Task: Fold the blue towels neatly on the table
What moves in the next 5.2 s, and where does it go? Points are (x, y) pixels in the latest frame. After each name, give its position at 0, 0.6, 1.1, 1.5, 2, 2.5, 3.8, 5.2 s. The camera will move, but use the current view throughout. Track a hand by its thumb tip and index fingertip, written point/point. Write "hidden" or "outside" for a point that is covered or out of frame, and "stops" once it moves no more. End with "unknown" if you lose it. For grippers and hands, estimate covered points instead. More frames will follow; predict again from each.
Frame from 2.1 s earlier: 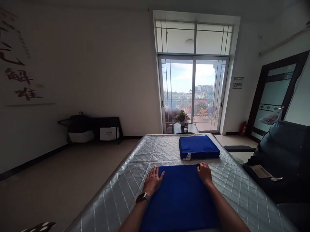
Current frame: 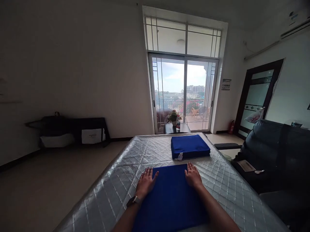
left hand: (157, 173)/(152, 168) (158, 173)/(151, 168) (170, 170)/(162, 165) (187, 175)/(183, 169) (158, 178)/(150, 172) (159, 178)/(150, 171) (159, 190)/(158, 178) (160, 183)/(153, 175)

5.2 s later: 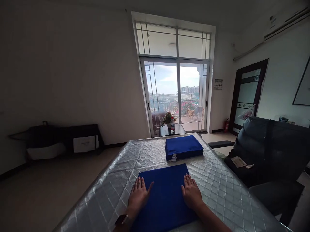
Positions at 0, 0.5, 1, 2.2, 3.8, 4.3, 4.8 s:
left hand: (153, 185)/(147, 178) (179, 189)/(176, 179) (148, 200)/(144, 187) (182, 201)/(177, 188) (145, 219)/(136, 203) (185, 190)/(183, 179) (148, 196)/(144, 184)
right hand: (183, 186)/(185, 176) (184, 187)/(185, 177) (183, 186)/(185, 177) (183, 203)/(185, 190) (179, 188)/(182, 178) (183, 191)/(182, 179) (181, 188)/(183, 178)

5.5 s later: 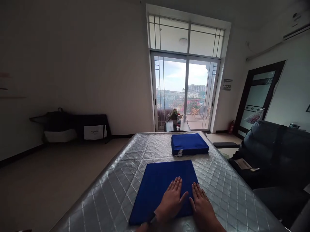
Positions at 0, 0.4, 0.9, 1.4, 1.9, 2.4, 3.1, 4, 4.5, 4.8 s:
left hand: (185, 193)/(181, 180) (175, 201)/(170, 187) (153, 211)/(145, 195) (153, 209)/(145, 194) (180, 188)/(174, 178) (160, 183)/(157, 174) (156, 183)/(148, 176) (155, 184)/(147, 176) (187, 170)/(185, 163) (166, 172)/(170, 166)
right hand: (190, 199)/(191, 187) (190, 198)/(192, 187) (190, 199)/(192, 187) (186, 181)/(188, 172) (187, 179)/(189, 171) (187, 179)/(189, 171) (184, 168)/(186, 162) stops

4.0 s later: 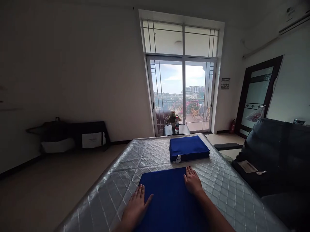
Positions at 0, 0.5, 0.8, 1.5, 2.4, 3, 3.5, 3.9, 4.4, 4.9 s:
left hand: (151, 197)/(142, 187) (186, 178)/(184, 170) (163, 182)/(167, 174) (153, 179)/(148, 173) (159, 175)/(150, 171) (170, 177)/(166, 171) (152, 178)/(146, 173) (152, 179)/(146, 173) (152, 177)/(146, 173) (189, 175)/(188, 170)
right hand: (185, 176)/(186, 168) (185, 177)/(186, 168) (185, 176)/(186, 168) (185, 176)/(187, 168) (184, 173)/(187, 166) (185, 174)/(187, 166) (185, 173)/(187, 166) (189, 166)/(188, 166) stops

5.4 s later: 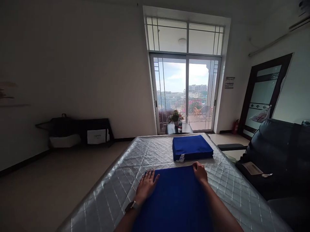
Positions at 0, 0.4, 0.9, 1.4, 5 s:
blue towel: (173, 198) (174, 200) (172, 200) (170, 196) (175, 221)
right hand: (195, 166)/(193, 166) (193, 167)/(191, 165) (187, 174)/(190, 166) (188, 173)/(190, 166) (238, 207)/(235, 202)

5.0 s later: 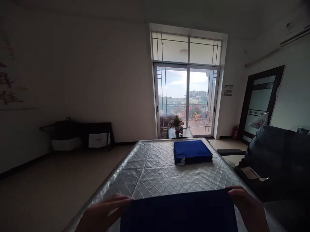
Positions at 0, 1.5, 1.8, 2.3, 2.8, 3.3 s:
blue towel: (178, 214) (177, 202) stops
right hand: (231, 198)/(229, 196) (191, 176)/(194, 169) (191, 176)/(194, 170) (194, 186)/(196, 178) (194, 187)/(196, 178) (196, 204)/(197, 192)

